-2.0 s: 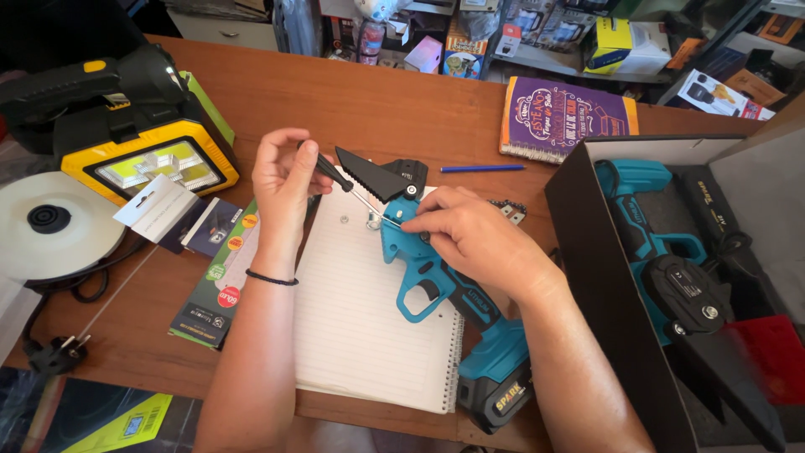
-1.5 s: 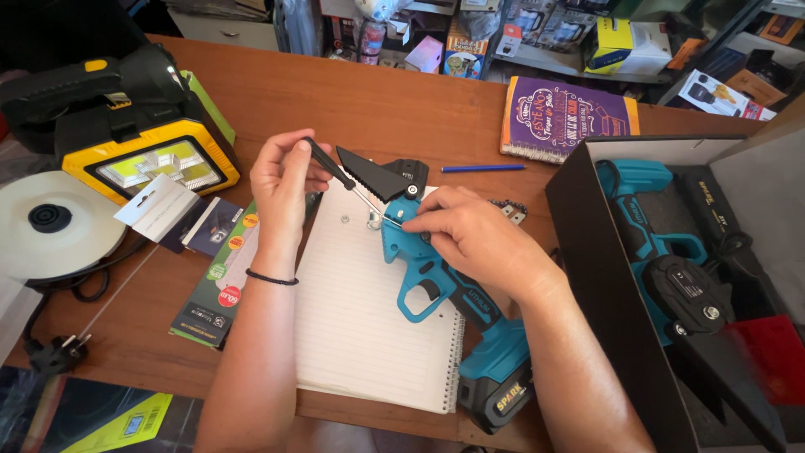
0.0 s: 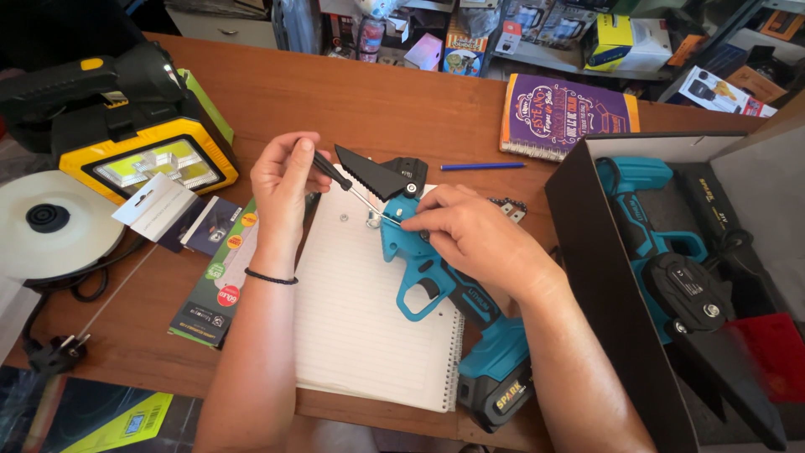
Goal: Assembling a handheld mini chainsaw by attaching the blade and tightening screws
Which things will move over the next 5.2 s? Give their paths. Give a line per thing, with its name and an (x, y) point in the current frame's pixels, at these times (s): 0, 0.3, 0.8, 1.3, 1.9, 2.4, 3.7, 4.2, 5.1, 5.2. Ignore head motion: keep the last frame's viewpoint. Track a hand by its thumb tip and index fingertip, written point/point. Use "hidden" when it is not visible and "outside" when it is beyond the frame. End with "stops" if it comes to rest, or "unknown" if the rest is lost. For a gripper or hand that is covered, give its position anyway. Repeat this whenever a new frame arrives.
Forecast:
black screwdriver handle: (328, 169) (328, 170) (329, 172) (323, 171) (331, 211) (336, 229) (343, 237) stops
metal screwdriver shaft: (366, 203) (366, 203) (366, 204) (361, 202) (324, 255) (317, 264) (320, 272) stops
left hand: (305, 142)/(313, 135) (309, 142)/(311, 135) (310, 141)/(312, 142) (299, 138)/(304, 142) (350, 167)/(352, 182) (372, 198)/(371, 203) (380, 220)/(380, 210) (376, 217)/(378, 212) (381, 222)/(385, 211) (382, 224)/(385, 211)
right hand: (433, 230)/(405, 230) (431, 229)/(405, 227) (434, 228)/(410, 227) (432, 230)/(405, 228) (432, 227)/(403, 226) (433, 226)/(398, 221) (416, 233)/(406, 230) (405, 230)/(404, 228) (404, 217)/(407, 226) (406, 219)/(407, 228)

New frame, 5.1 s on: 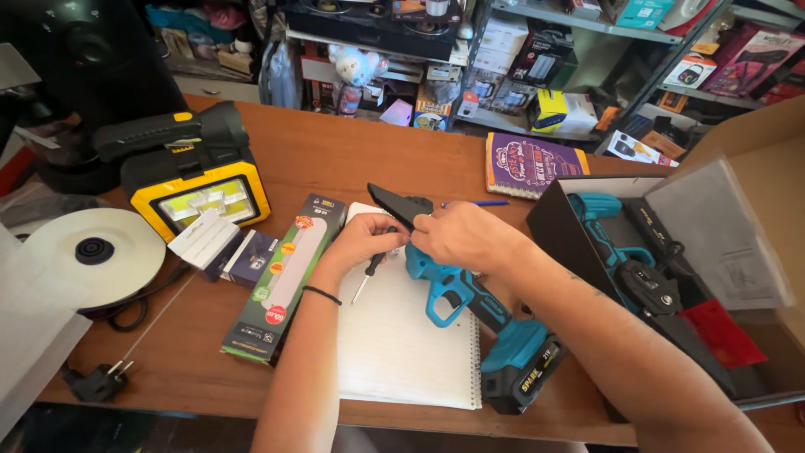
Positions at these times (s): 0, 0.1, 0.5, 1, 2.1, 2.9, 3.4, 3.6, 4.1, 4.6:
black screwdriver handle: (376, 259) (376, 261) (379, 263) (381, 259) (380, 259) (379, 262) (376, 260) (373, 260) (366, 251) (359, 221)
metal screwdriver shaft: (360, 289) (358, 291) (364, 294) (366, 291) (365, 291) (363, 290) (359, 287) (354, 286) (350, 281) (342, 273)
left hand: (408, 242)/(408, 233) (408, 243)/(409, 234) (410, 242)/(409, 237) (413, 238)/(412, 236) (412, 239)/(410, 235) (410, 244)/(410, 235) (409, 242)/(408, 234) (408, 243)/(407, 234) (394, 224)/(392, 229) (383, 226)/(386, 230)
right hand: (430, 235)/(433, 243) (431, 237)/(434, 244) (429, 246)/(435, 245) (435, 246)/(441, 244) (433, 242)/(444, 245) (445, 252)/(445, 247) (459, 242)/(462, 237) (460, 244)/(464, 239) (465, 242)/(468, 238) (467, 241)/(467, 238)

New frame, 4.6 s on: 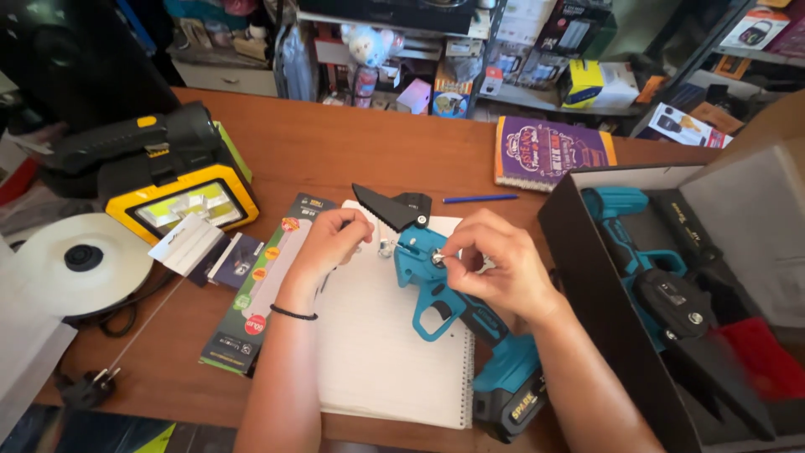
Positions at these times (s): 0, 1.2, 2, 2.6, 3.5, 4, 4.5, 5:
black screwdriver handle: (342, 226) hidden hidden hidden (359, 238) stops
left hand: (368, 232)/(371, 236) (431, 255)/(432, 247) (427, 243)/(425, 243) (410, 239)/(410, 246) (395, 244)/(398, 241) (387, 242)/(392, 238) stops
right hand: (445, 257)/(445, 254) (444, 249)/(445, 248) (438, 248)/(433, 236) (439, 246)/(434, 242) (430, 256)/(428, 254) (429, 255)/(427, 256) (430, 255)/(428, 256) (423, 254)/(421, 252)

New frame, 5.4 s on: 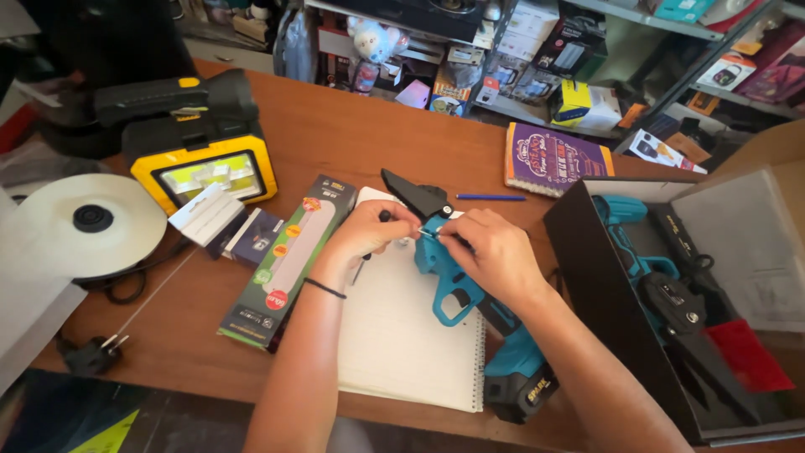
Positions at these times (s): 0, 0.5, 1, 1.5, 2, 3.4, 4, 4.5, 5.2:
teal mini chainsaw: (478, 294) (473, 293) (474, 292) (476, 292) (481, 291) (475, 274) (481, 260) (519, 267) (519, 267)
black screwdriver handle: (384, 216) (384, 215) (384, 216) (385, 217) (384, 218) (362, 241) hidden hidden (530, 211)
metal screwdriver shaft: (357, 272) hidden hidden hidden (357, 269) hidden hidden hidden (526, 262)
long silver screw: (426, 234) (427, 234) (428, 234) (429, 235) (433, 235) (461, 259) stops
left hand: (413, 228)/(419, 220) (419, 230)/(419, 220) (421, 231)/(420, 221) (423, 230)/(420, 220) (423, 229)/(422, 222) (405, 228)/(396, 251) (406, 276)/(407, 316) (547, 221)/(540, 226) (533, 200)/(545, 191)
right hand: (445, 236)/(446, 235) (445, 237)/(445, 239) (447, 236)/(447, 241) (447, 238)/(447, 236) (487, 279)/(485, 257) (475, 306)/(484, 249) (505, 280)/(489, 242) (499, 263)/(493, 257) (524, 264)/(485, 276)

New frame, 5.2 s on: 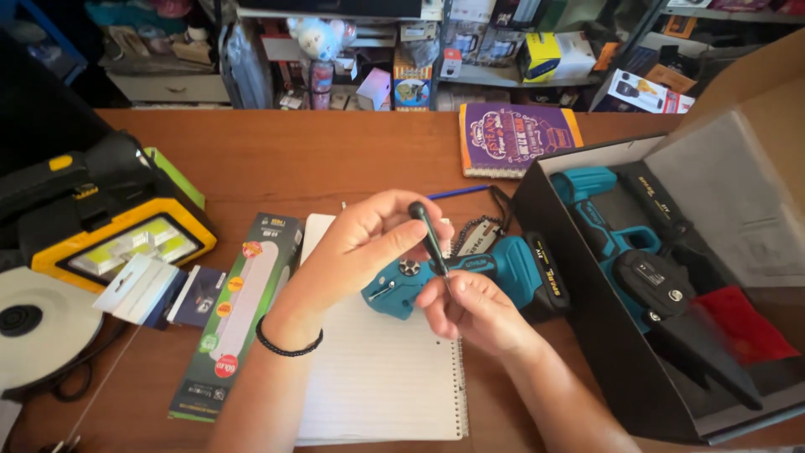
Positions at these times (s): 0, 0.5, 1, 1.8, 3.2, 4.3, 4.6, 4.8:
black screwdriver handle: (428, 235) (429, 241) (435, 249) (304, 232) hidden hidden hidden hidden
metal screwdriver shaft: (448, 282) (445, 288) (443, 294) (433, 282) (428, 283) (419, 289) stops
long silver screw: (381, 291) (381, 291) (381, 291) (381, 291) (381, 291) (367, 306) stops
left hand: (424, 225)/(442, 209) (433, 236)/(429, 221) (443, 240)/(447, 222) (313, 242)/(306, 235) (356, 333)/(351, 310) (362, 314)/(358, 314) stops
right hand: (456, 278)/(421, 297) (452, 275)/(439, 298) (450, 283)/(433, 318) (436, 287)/(438, 277) (446, 282)/(428, 283) (435, 287)/(418, 287) stops

